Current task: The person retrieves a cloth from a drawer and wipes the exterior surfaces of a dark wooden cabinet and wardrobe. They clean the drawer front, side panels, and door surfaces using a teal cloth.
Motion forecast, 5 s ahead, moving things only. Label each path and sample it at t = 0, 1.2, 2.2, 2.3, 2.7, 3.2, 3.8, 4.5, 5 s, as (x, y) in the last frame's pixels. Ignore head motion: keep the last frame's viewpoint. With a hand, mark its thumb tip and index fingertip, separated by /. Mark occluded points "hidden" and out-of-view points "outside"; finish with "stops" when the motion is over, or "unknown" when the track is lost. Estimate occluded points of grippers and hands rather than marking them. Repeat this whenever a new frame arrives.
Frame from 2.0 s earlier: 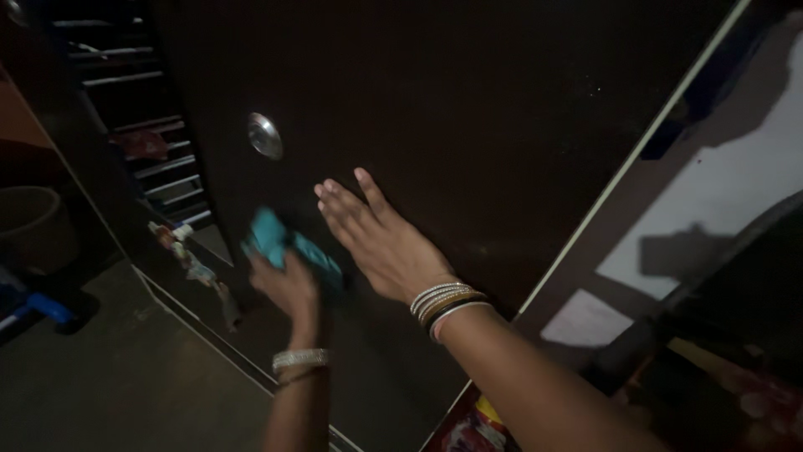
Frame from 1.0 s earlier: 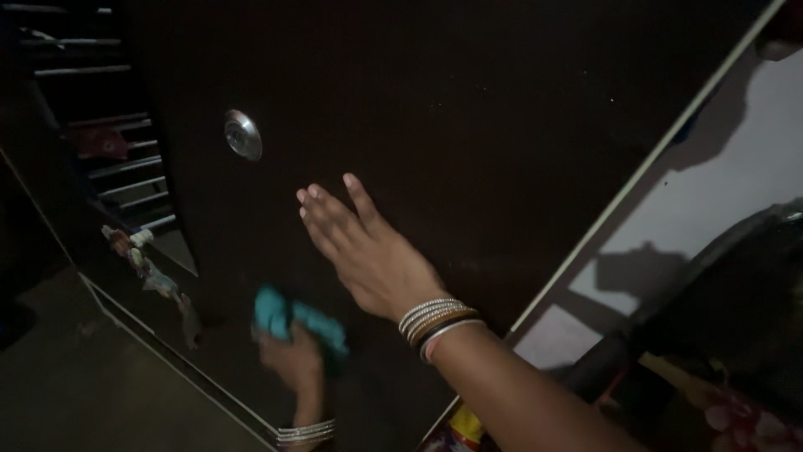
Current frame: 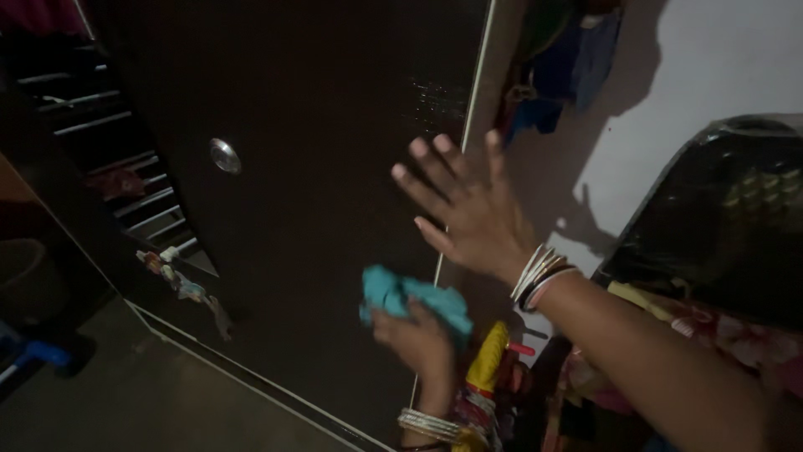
teal cloth: (414, 299) (407, 251) (520, 256) (496, 230) (500, 196) (502, 179) (495, 166) (476, 34) outside
left hand: (409, 302)/(367, 309) (422, 273)/(374, 247) (524, 308)/(510, 275) (529, 294)/(524, 263) (547, 268)/(526, 224) (535, 229)/(503, 223) (517, 220)/(500, 199) (498, 135)/(488, 96) (479, 1)/outside
right hand: (420, 226)/(396, 173) (467, 282)/(456, 272) (535, 264)/(496, 261) (530, 249)/(492, 247) (519, 233)/(487, 236) (516, 202)/(488, 206) (500, 186)/(489, 176) (469, 71)/(460, 71) outside

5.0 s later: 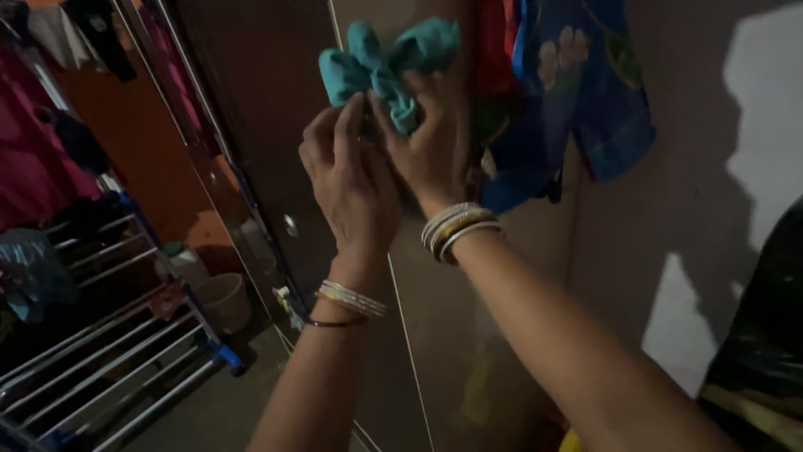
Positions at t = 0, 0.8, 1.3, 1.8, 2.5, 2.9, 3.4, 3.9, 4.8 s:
teal cloth: (383, 69) (396, 45) (333, 98) (350, 204) (273, 263) (205, 296) (100, 410) (75, 403) (65, 354)
left hand: (367, 148)/(359, 107) (362, 83)/(357, 57) (326, 143)/(308, 129) (365, 247)/(337, 230) (255, 273)/(276, 260) (174, 303)/(201, 293) (66, 421)/(102, 390) (31, 413)/(77, 391) (31, 363)/(73, 351)
right hand: (374, 102)/(391, 96) (384, 64)/(393, 69) (330, 150)/(328, 108) (351, 226)/(343, 220) (280, 255)/(287, 261) (227, 283)/(233, 297) (118, 380)/(124, 385) (99, 372)/(81, 390) (79, 328)/(80, 331)

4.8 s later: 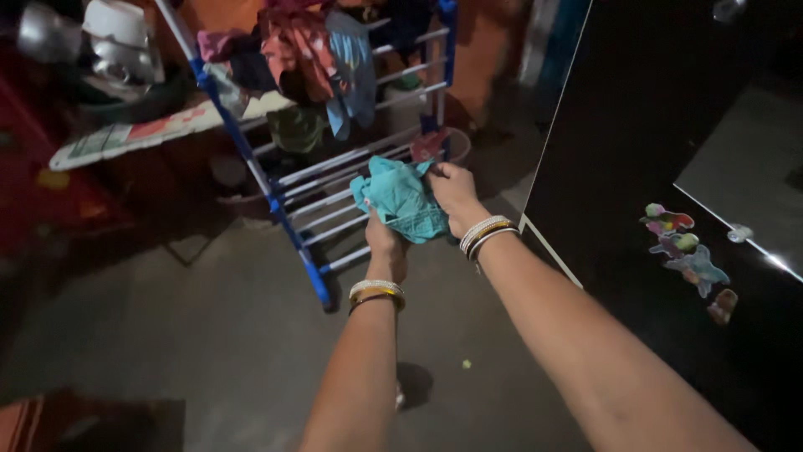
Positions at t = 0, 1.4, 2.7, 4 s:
teal cloth: (400, 197) outside hidden hidden
left hand: (370, 197)/(398, 193) outside unknown
right hand: (425, 170)/(420, 173) outside unknown

